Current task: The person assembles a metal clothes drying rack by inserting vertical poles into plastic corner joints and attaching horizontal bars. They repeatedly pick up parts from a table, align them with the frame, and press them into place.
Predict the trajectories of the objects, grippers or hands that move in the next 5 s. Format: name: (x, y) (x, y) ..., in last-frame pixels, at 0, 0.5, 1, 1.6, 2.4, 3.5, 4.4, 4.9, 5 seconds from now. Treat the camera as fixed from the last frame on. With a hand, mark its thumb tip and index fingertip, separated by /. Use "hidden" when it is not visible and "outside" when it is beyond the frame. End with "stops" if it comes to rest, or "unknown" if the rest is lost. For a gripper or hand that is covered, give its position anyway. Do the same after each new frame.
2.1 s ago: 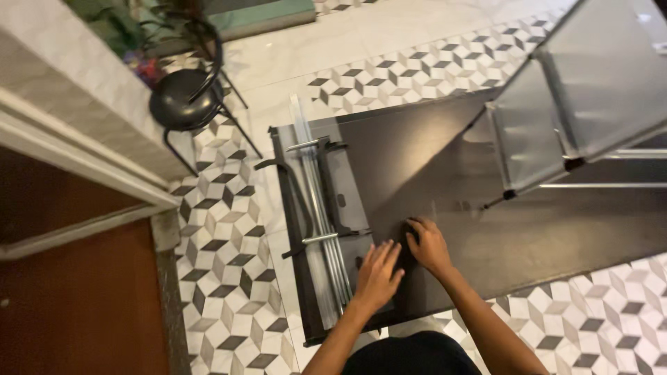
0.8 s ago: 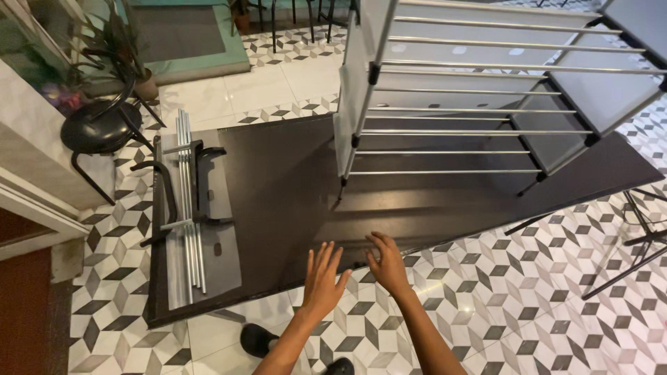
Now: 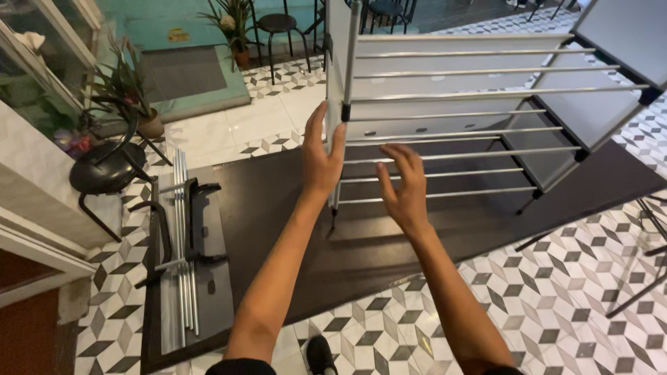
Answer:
left hand: (344, 130)/(325, 105) (356, 109)/(347, 85) (352, 108)/(340, 85) (348, 114)/(334, 87) (345, 114)/(337, 105) (370, 134)/(358, 119) (366, 136)/(354, 119) (378, 132)/(369, 115) (379, 131)/(369, 114)
right hand: (380, 165)/(384, 148) (340, 81)/(352, 84) (340, 87)/(348, 84) (340, 103)/(338, 66) (342, 116)/(343, 100) (360, 125)/(358, 107) (377, 124)/(373, 104) (398, 119)/(394, 103) (401, 118)/(396, 103)

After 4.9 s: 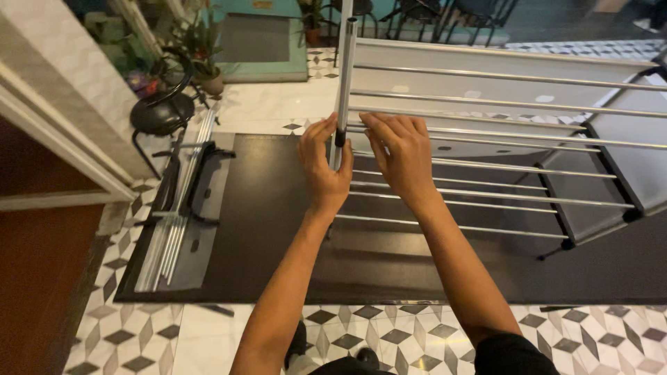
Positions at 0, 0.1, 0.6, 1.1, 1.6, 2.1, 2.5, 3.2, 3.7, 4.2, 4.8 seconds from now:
long silver metal rod: (516, 135) (518, 136) (513, 141) (522, 139) (542, 140) (535, 138) (532, 139) (532, 141) (520, 143) (512, 141) (505, 140)
left hand: (348, 141)/(335, 121) (349, 141)/(336, 120) (345, 140)/(332, 118) (341, 139)/(329, 120) (339, 142)/(323, 123) (336, 143)/(315, 120) (336, 146)/(320, 122) (329, 142)/(312, 123) (330, 144)/(311, 125) (326, 136)/(318, 116) (323, 135)/(322, 119)
right hand: (368, 132)/(363, 114) (370, 132)/(365, 114) (369, 130)/(362, 117) (383, 133)/(383, 122) (426, 141)/(411, 119) (419, 140)/(411, 123) (418, 139)/(408, 124) (420, 146)/(410, 124) (406, 147)/(403, 128) (354, 140)/(351, 126) (328, 133)/(337, 122)

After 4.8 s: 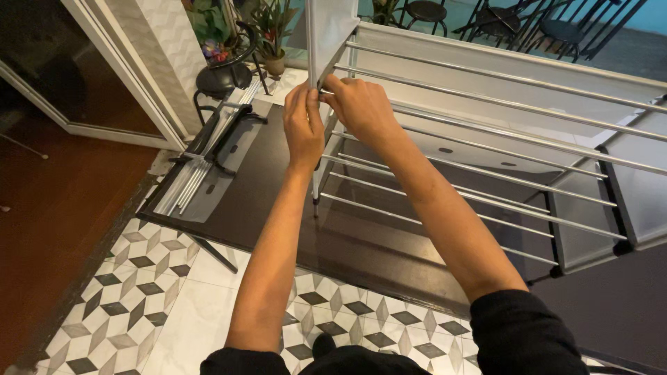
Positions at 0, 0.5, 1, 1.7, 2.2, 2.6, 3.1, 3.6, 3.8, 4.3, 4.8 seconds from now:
long silver metal rod: (492, 131) (492, 133) (491, 131) (491, 131) (496, 133) (493, 131) (495, 134) (509, 132) (516, 134) (514, 140) (519, 145)
left hand: (313, 94)/(318, 82) (313, 95)/(317, 81) (312, 93)/(316, 81) (311, 90)/(316, 76) (317, 91)/(324, 88) (314, 95)/(322, 83) (318, 97)/(317, 79) (365, 127)/(354, 95) (386, 132)/(382, 103) (493, 158)/(503, 132) (585, 186)/(608, 153)
right hand: (322, 97)/(333, 89) (322, 97)/(330, 91) (322, 97)/(328, 92) (321, 101)/(330, 94) (323, 106)/(333, 99) (327, 108)/(336, 103) (332, 110)/(336, 104) (382, 118)/(382, 104) (424, 124)/(423, 106) (533, 154)/(536, 128) (622, 186)/(640, 152)

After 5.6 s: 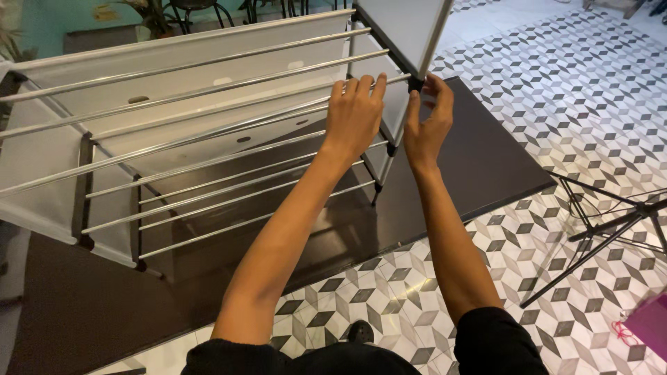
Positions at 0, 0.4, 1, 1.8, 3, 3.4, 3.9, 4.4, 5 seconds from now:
long silver metal rod: (208, 135) (212, 131) (210, 131) (213, 133) (213, 137) (222, 155) (205, 160) (203, 155) (210, 172)
left hand: (381, 107)/(382, 75) (405, 82)/(394, 78) (410, 83)/(395, 82) (414, 82)/(391, 85) (416, 83)/(387, 89) (406, 91)/(369, 81) (398, 101)/(359, 97) (384, 103)/(370, 97) (377, 129)/(374, 121)
right hand: (414, 93)/(427, 76) (413, 87)/(414, 76) (416, 88)/(417, 81) (415, 89)/(417, 83) (417, 88)/(418, 82) (419, 88)/(420, 84) (420, 90)/(423, 82) (421, 92)/(427, 79) (403, 114)/(397, 110)

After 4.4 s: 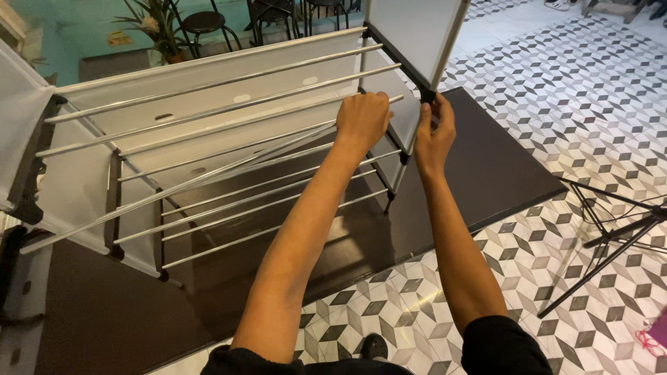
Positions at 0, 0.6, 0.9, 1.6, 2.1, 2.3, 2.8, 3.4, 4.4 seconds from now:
long silver metal rod: (217, 172) (224, 188) (267, 201) (290, 232) (282, 248) (284, 250) (311, 255) (266, 233) (290, 200)
left hand: (391, 115)/(377, 110) (384, 141)/(381, 133) (370, 174)/(357, 166) (308, 229)/(307, 217) (301, 247)/(299, 238) (308, 248)/(306, 239) (333, 253)/(331, 246) (329, 267)/(310, 261) (330, 306)/(320, 295)
right hand: (427, 104)/(433, 91) (411, 126)/(404, 122) (428, 145)/(421, 141) (402, 192)/(431, 185) (374, 218)/(375, 201) (358, 226)/(356, 215) (347, 245)/(347, 239) (358, 248)/(355, 256) (320, 274)/(308, 261)

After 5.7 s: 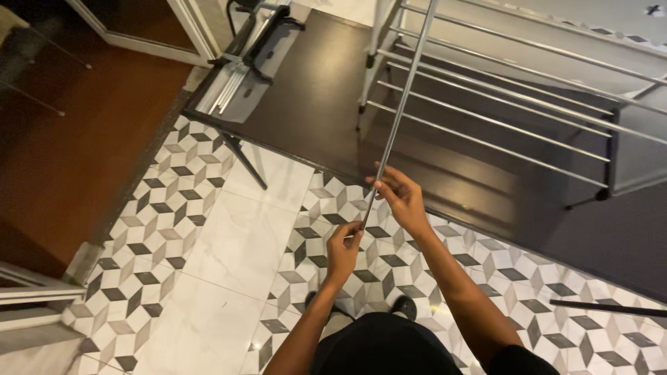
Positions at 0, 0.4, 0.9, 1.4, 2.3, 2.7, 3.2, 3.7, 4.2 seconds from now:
long silver metal rod: (399, 112) (340, 115) (335, 102) (335, 73) (325, 67) (316, 64) stops
left hand: (361, 232)/(361, 224) (318, 238)/(316, 230) (305, 227)/(304, 219) (307, 191)/(308, 183) (304, 132)/(304, 126) (293, 119)/(293, 110) stops
right hand: (378, 184)/(378, 165) (324, 182)/(326, 163) (317, 167)/(320, 151) (321, 141)/(327, 123) (314, 113)/(320, 103) (307, 108)/(315, 100) stops

